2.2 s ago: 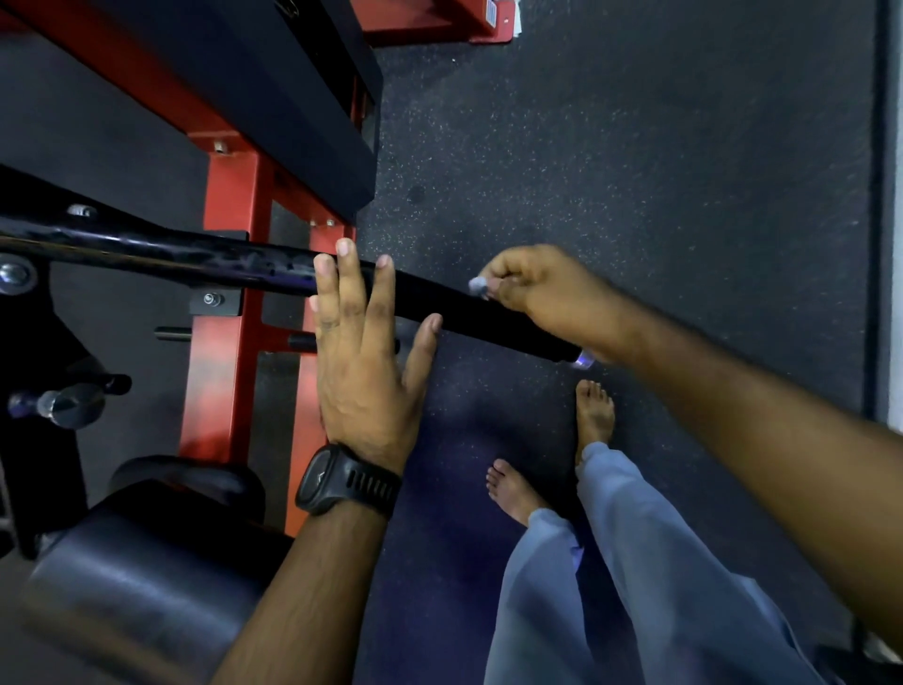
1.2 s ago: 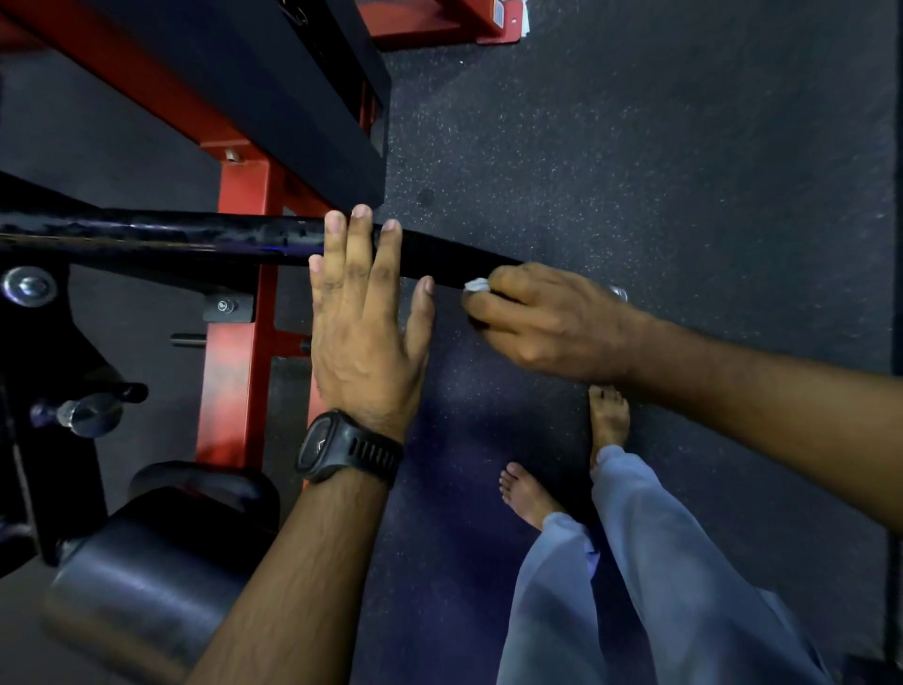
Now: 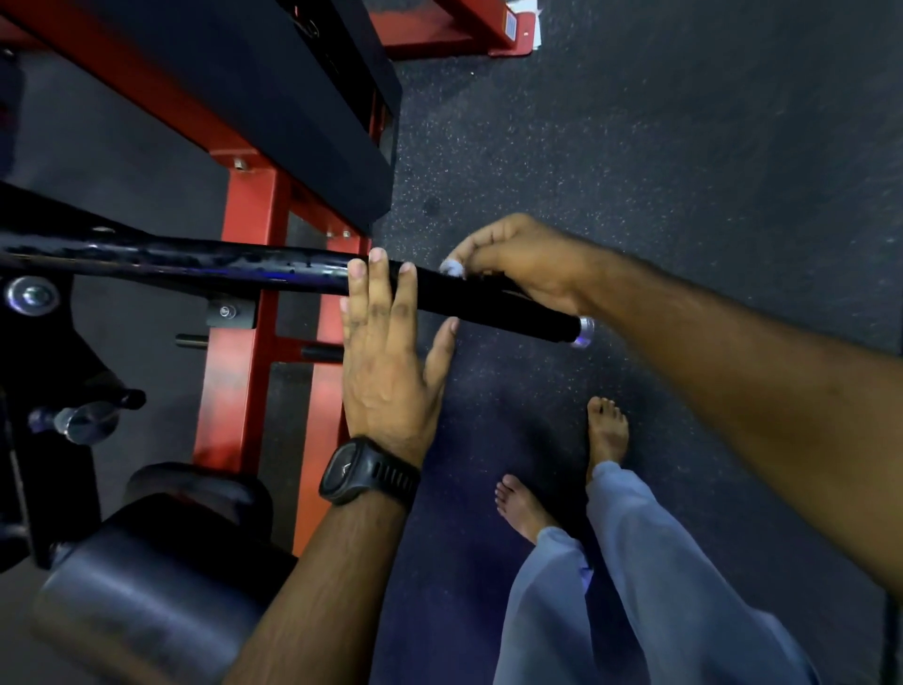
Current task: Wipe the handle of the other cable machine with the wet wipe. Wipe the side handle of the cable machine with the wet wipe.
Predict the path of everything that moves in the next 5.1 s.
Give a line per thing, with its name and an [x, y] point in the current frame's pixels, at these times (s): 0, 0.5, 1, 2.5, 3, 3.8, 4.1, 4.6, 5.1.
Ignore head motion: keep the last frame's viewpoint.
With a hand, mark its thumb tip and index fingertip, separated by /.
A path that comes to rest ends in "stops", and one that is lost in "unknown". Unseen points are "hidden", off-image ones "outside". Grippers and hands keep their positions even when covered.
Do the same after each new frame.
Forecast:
small white wet wipe: [451, 267] [477, 298] [543, 312] hidden hidden hidden hidden outside outside
left hand: [444, 310]/[399, 260] [459, 320]/[398, 273] [479, 317]/[400, 269] unknown
right hand: [453, 278]/[443, 283] [477, 307]/[472, 319] [538, 321]/[536, 334] unknown

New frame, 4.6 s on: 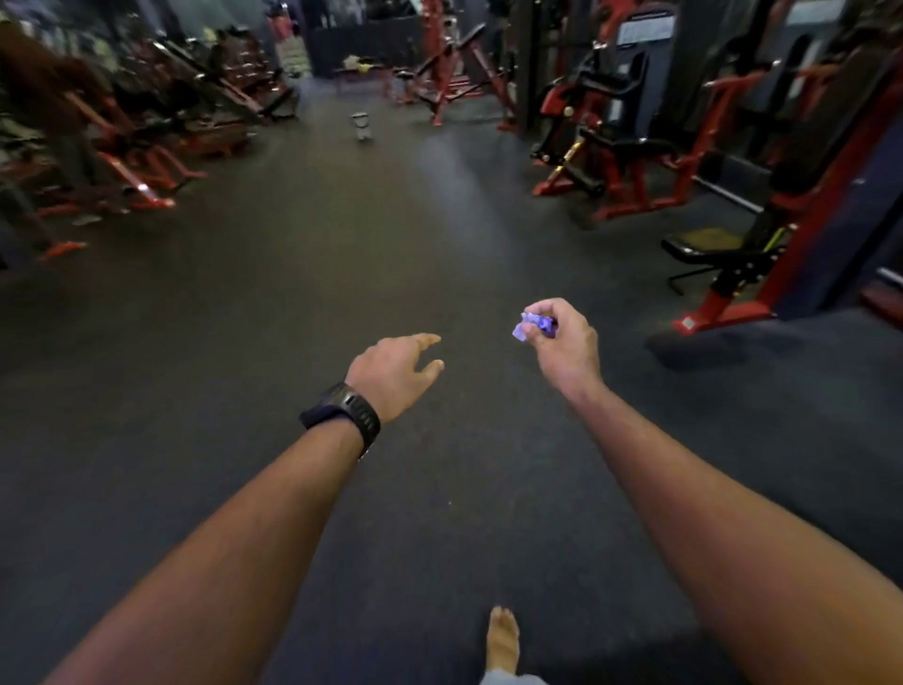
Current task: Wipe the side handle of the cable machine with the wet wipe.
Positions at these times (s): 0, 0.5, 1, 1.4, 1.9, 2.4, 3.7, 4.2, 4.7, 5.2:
small white wet wipe: [532, 326] [551, 204] [602, 143] [689, 115] [815, 99] outside outside outside stops
left hand: [440, 359]/[438, 332] [501, 200]/[503, 191] [564, 130]/[569, 126] [651, 105]/[661, 101] [788, 85]/[803, 82] outside outside outside stops
right hand: [532, 329]/[527, 321] [550, 203]/[552, 197] [600, 140]/[610, 135] [688, 116]/[691, 112] [816, 96]/[820, 93] outside outside outside outside outside

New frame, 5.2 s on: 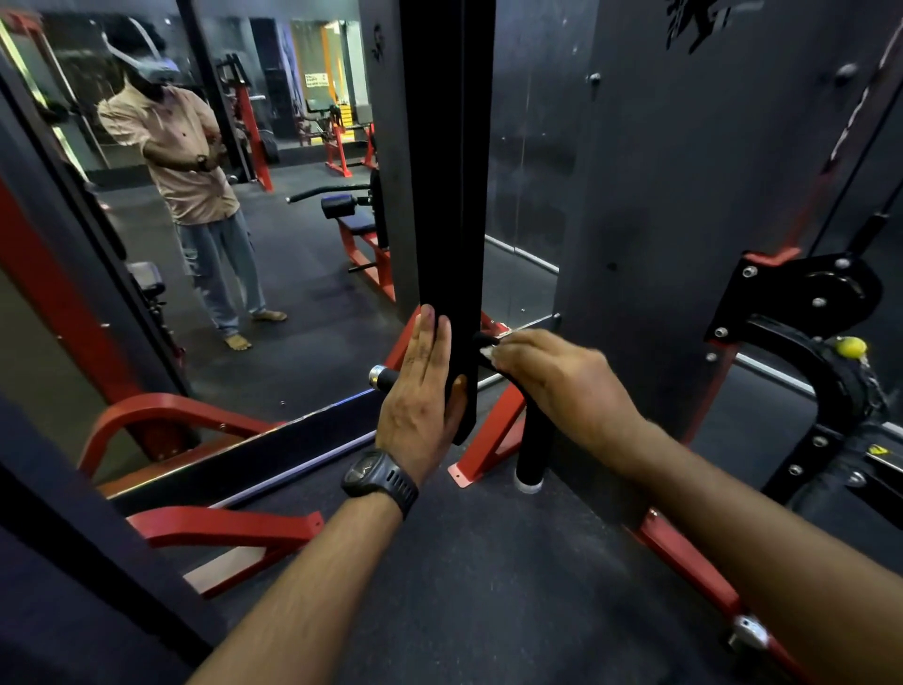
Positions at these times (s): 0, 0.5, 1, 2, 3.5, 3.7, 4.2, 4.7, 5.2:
small white wet wipe: [490, 353] [473, 333] [508, 349] [505, 370] [521, 347] [534, 362] [528, 368] [530, 374] [554, 424]
left hand: [459, 374]/[434, 315] [454, 382]/[433, 322] [452, 386]/[430, 322] stops
right hand: [505, 368]/[494, 350] [485, 335]/[488, 343] [521, 353]/[519, 358] [519, 396]/[498, 384] [533, 361]/[527, 370] [543, 374]/[533, 379] [543, 389]/[541, 381] [542, 391]/[541, 383] [558, 441]/[556, 438]

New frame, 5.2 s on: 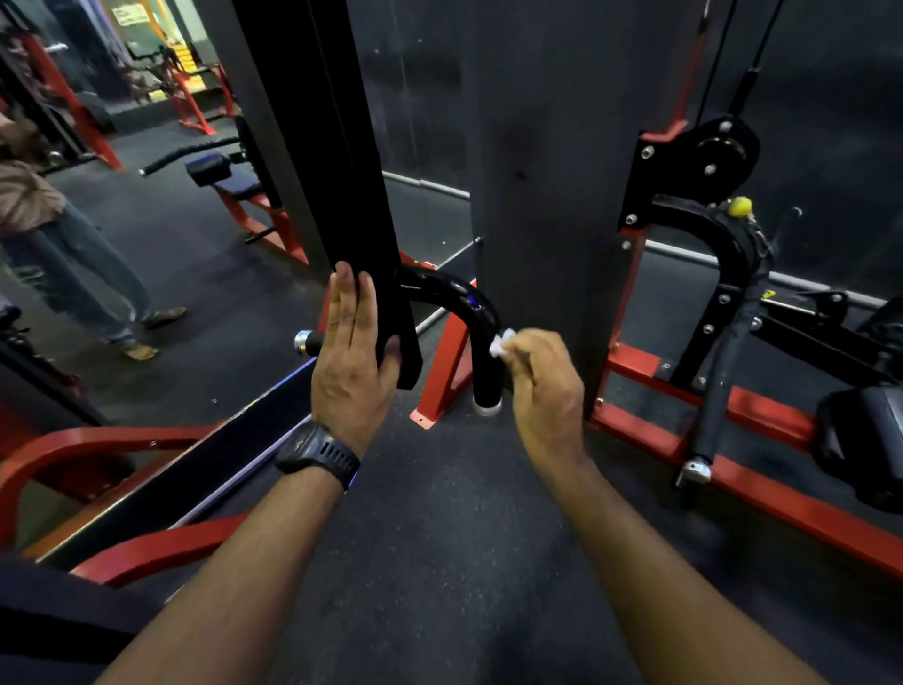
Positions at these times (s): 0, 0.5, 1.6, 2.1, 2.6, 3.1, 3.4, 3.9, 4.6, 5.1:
small white wet wipe: [501, 343] [506, 363] [491, 307] [450, 273] [415, 262] [408, 276] [413, 277] [453, 284] [476, 344] [475, 355]
left hand: [388, 336]/[356, 275] [389, 337]/[359, 276] [388, 343]/[358, 288] [389, 343]/[357, 286] [388, 343]/[357, 289] [388, 341]/[356, 289] [393, 333]/[355, 285] [400, 321]/[363, 278] [407, 314]/[369, 266] [409, 309]/[372, 261]
right hand: [508, 359]/[505, 356] [509, 369]/[506, 367] [495, 313]/[483, 313] [462, 277]/[459, 288] [419, 259]/[422, 270] [409, 275]/[403, 274] [431, 314]/[412, 302] [459, 304]/[447, 293] [485, 350]/[477, 334] [489, 367]/[482, 358]

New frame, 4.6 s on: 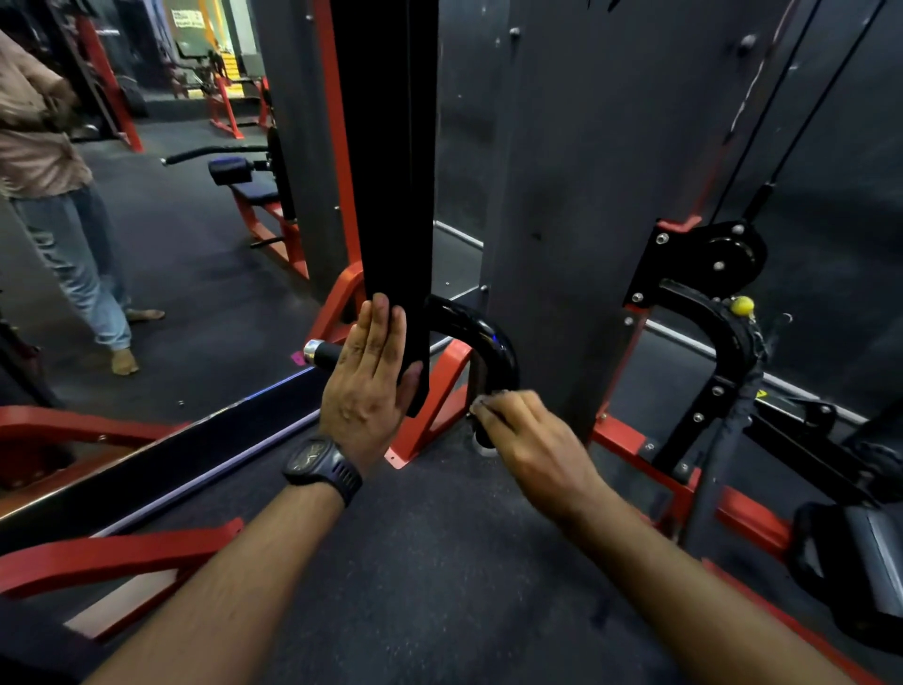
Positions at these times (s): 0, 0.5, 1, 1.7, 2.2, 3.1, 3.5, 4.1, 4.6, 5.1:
small white wet wipe: [483, 403] [478, 412] [478, 426] [429, 347] [445, 343] [477, 380] [480, 395] [472, 406] [537, 397] [509, 317]
left hand: [417, 358]/[389, 304] [419, 353]/[392, 299] [421, 349]/[394, 294] [398, 364]/[390, 309] [403, 362]/[391, 308] [419, 360]/[399, 301] stops
right hand: [492, 411]/[485, 392] [490, 428]/[484, 416] [494, 438]/[487, 422] [437, 359]/[446, 347] [449, 355]/[453, 338] [471, 390]/[478, 386] [475, 415]/[484, 410] [458, 437]/[466, 437] [525, 411]/[532, 398] [512, 323]/[505, 316]

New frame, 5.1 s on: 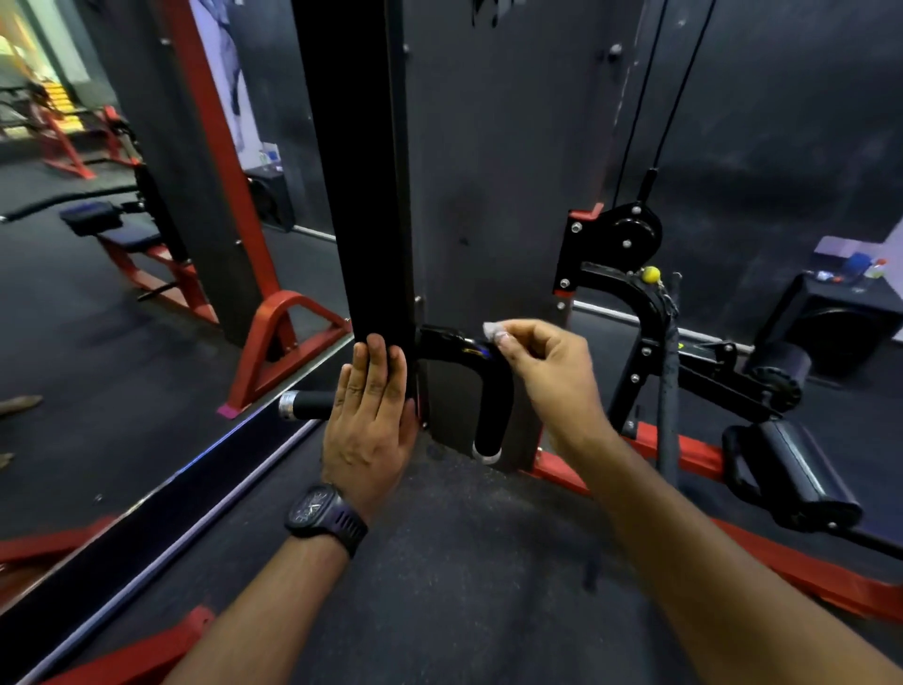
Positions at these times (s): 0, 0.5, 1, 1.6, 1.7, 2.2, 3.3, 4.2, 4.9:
small white wet wipe: [494, 332] [441, 339] [456, 430] [290, 479] [292, 481] [308, 445] [338, 397] [362, 427] [332, 431]
left hand: [408, 394]/[390, 344] [402, 398]/[381, 347] [367, 434]/[347, 376] [253, 488]/[253, 454] [254, 483]/[255, 451] [266, 446]/[269, 429] [282, 420]/[291, 409] [272, 429]/[285, 419] [275, 426]/[286, 417]
right hand: [498, 337]/[490, 332] [470, 350]/[455, 333] [467, 452]/[456, 433] [309, 507]/[293, 477] [314, 503]/[300, 475] [321, 470]/[316, 448] [333, 417]/[335, 397] [348, 439]/[356, 433] [326, 437]/[328, 433]

